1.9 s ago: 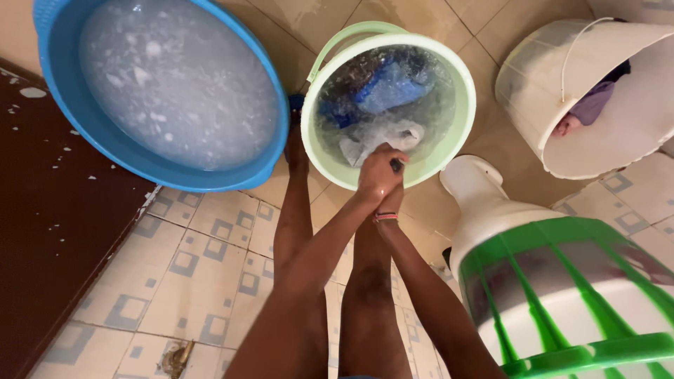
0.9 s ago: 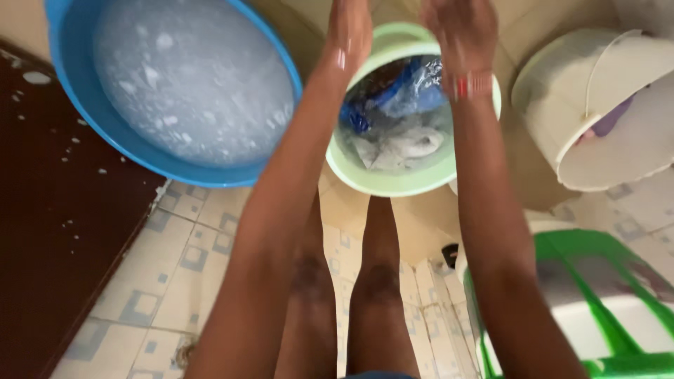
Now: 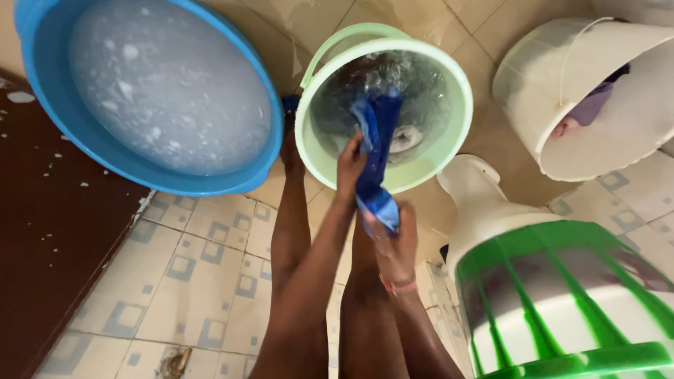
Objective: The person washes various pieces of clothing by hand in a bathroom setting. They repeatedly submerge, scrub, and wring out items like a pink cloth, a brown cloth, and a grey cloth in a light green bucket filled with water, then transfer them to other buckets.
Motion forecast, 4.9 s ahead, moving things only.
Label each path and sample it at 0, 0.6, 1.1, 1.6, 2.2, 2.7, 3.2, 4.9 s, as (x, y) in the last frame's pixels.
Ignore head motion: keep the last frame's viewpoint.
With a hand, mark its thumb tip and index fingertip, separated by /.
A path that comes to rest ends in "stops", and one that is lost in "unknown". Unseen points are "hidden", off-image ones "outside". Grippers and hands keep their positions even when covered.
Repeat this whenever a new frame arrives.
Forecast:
two-tone blue cloth: (376, 153) (359, 147) (368, 100) (351, 137) (372, 195) (392, 199) (382, 270) hidden
left hand: (372, 147)/(371, 135) (365, 142)/(373, 138) (343, 109)/(320, 97) (353, 175)/(337, 158) (350, 133)/(357, 141) (342, 216)/(345, 196) (395, 242)/(402, 235) unknown
right hand: (371, 210)/(392, 188) (358, 190)/(365, 194) (367, 130)/(375, 108) (357, 140)/(343, 146) (386, 244)/(353, 230) (396, 208)/(368, 201) (388, 294)/(350, 277) unknown

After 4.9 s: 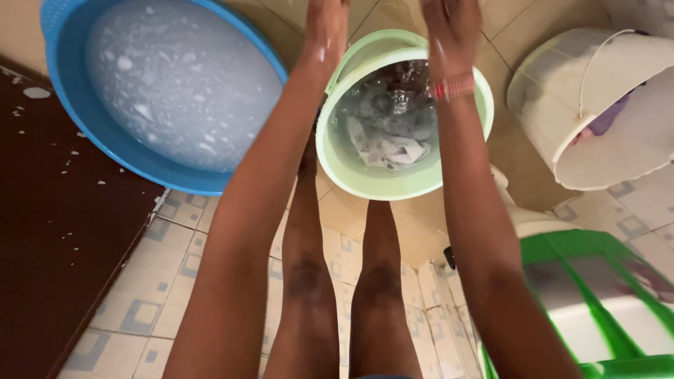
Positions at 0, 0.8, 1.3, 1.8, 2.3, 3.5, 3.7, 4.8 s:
brown cloth: (403, 78) (379, 128) (384, 120) (382, 119) (371, 169) (413, 223) (412, 208) (408, 175)

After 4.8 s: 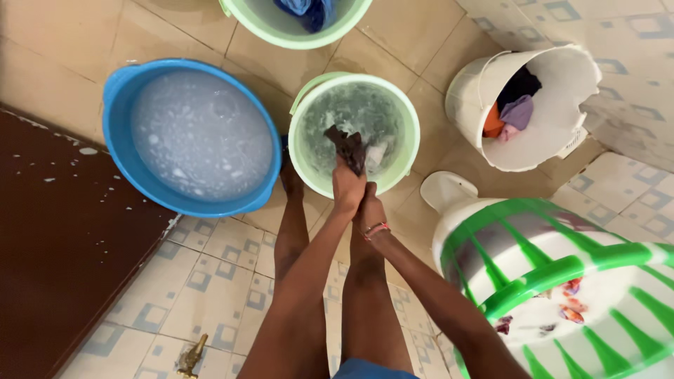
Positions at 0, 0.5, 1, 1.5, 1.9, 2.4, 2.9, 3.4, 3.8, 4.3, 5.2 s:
brown cloth: (350, 153) (382, 240) (364, 256) (362, 210) (401, 241) outside hidden hidden hidden outside hidden
left hand: (365, 164)/(350, 152) (347, 196)/(371, 175) (375, 188)/(369, 222) (358, 167)/(357, 186) (379, 249)/(388, 217) unknown
right hand: (353, 202)/(364, 188) (406, 249)/(376, 246) (354, 264)/(353, 267) (349, 218)/(361, 210) (382, 268)/(402, 236) outside unknown

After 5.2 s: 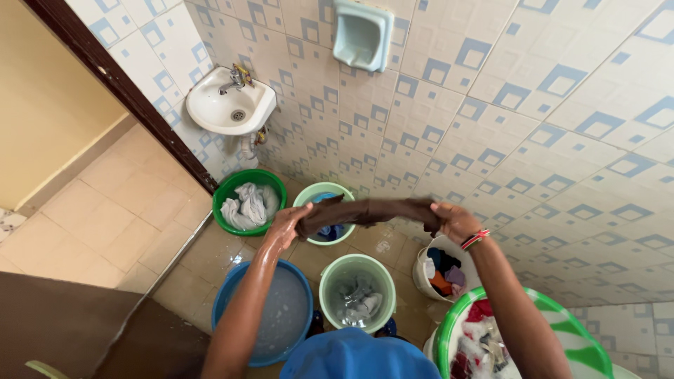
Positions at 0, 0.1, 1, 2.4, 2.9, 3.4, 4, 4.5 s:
brown cloth: (369, 213) (367, 224) (375, 233) (398, 238) (410, 227) (425, 189) (391, 239) (334, 236)
left hand: (305, 205)/(310, 207) (306, 206)/(305, 208) (303, 219)/(305, 211) (389, 241)/(382, 207) (381, 232)/(371, 215) (426, 209)/(409, 187) (374, 249)/(372, 248) (320, 233)/(313, 233)
right hand: (441, 196)/(431, 200) (436, 202)/(429, 204) (438, 225)/(435, 207) (411, 218)/(408, 210) (450, 213)/(444, 206) (429, 199)/(437, 183) (414, 205)/(410, 208) (348, 225)/(353, 222)

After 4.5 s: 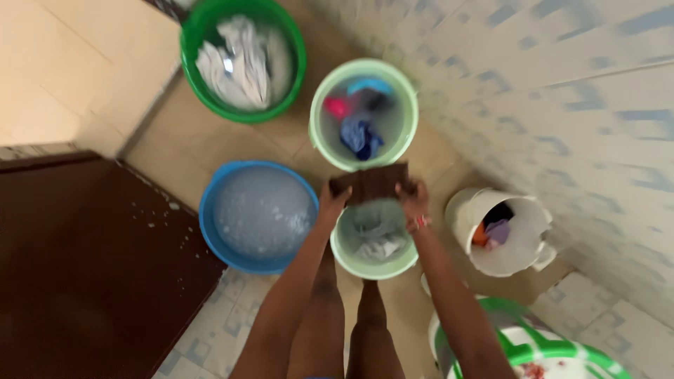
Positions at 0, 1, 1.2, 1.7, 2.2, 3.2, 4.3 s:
brown cloth: (370, 183) (362, 135) (362, 135) hidden hidden hidden hidden
grey cloth: (375, 227) (375, 227) (374, 229) (378, 242) (374, 233) (370, 234) (376, 225)
left hand: (350, 188)/(339, 177) (352, 186)/(349, 185) (363, 226)/(362, 224) (364, 237)/(374, 240) (363, 256)/(362, 242) (383, 262)/(376, 250) (356, 231)/(360, 224)
right hand: (399, 185)/(407, 180) (380, 221)/(379, 213) (383, 238)/(379, 224) (373, 264)/(374, 255) (382, 259)/(385, 252) (375, 247)/(392, 232) (364, 243)/(372, 227)

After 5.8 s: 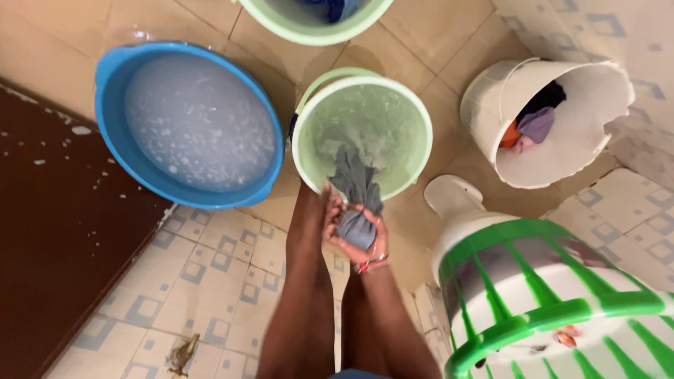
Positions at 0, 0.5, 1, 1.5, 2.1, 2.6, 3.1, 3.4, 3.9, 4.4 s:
grey cloth: (356, 197) (366, 194) (359, 181) (369, 236) (363, 192) (381, 249) (385, 291) (381, 271) (365, 237) (427, 293)
left hand: (335, 159)/(315, 146) (383, 205)/(387, 204) (372, 188)/(344, 172) (346, 198)/(349, 191) (367, 192)/(351, 171) (336, 192)/(359, 178) (386, 246)/(408, 228) (400, 202)/(392, 208) (366, 172)/(366, 177) (408, 311)/(389, 241)
right hand: (368, 212)/(357, 208) (368, 251)/(361, 246) (363, 212)/(354, 190) (389, 222)/(372, 215) (349, 231)/(364, 210) (390, 258)/(357, 245) (389, 267)/(364, 269) (361, 244)/(362, 237) (351, 221)/(372, 207) (448, 315)/(442, 272)

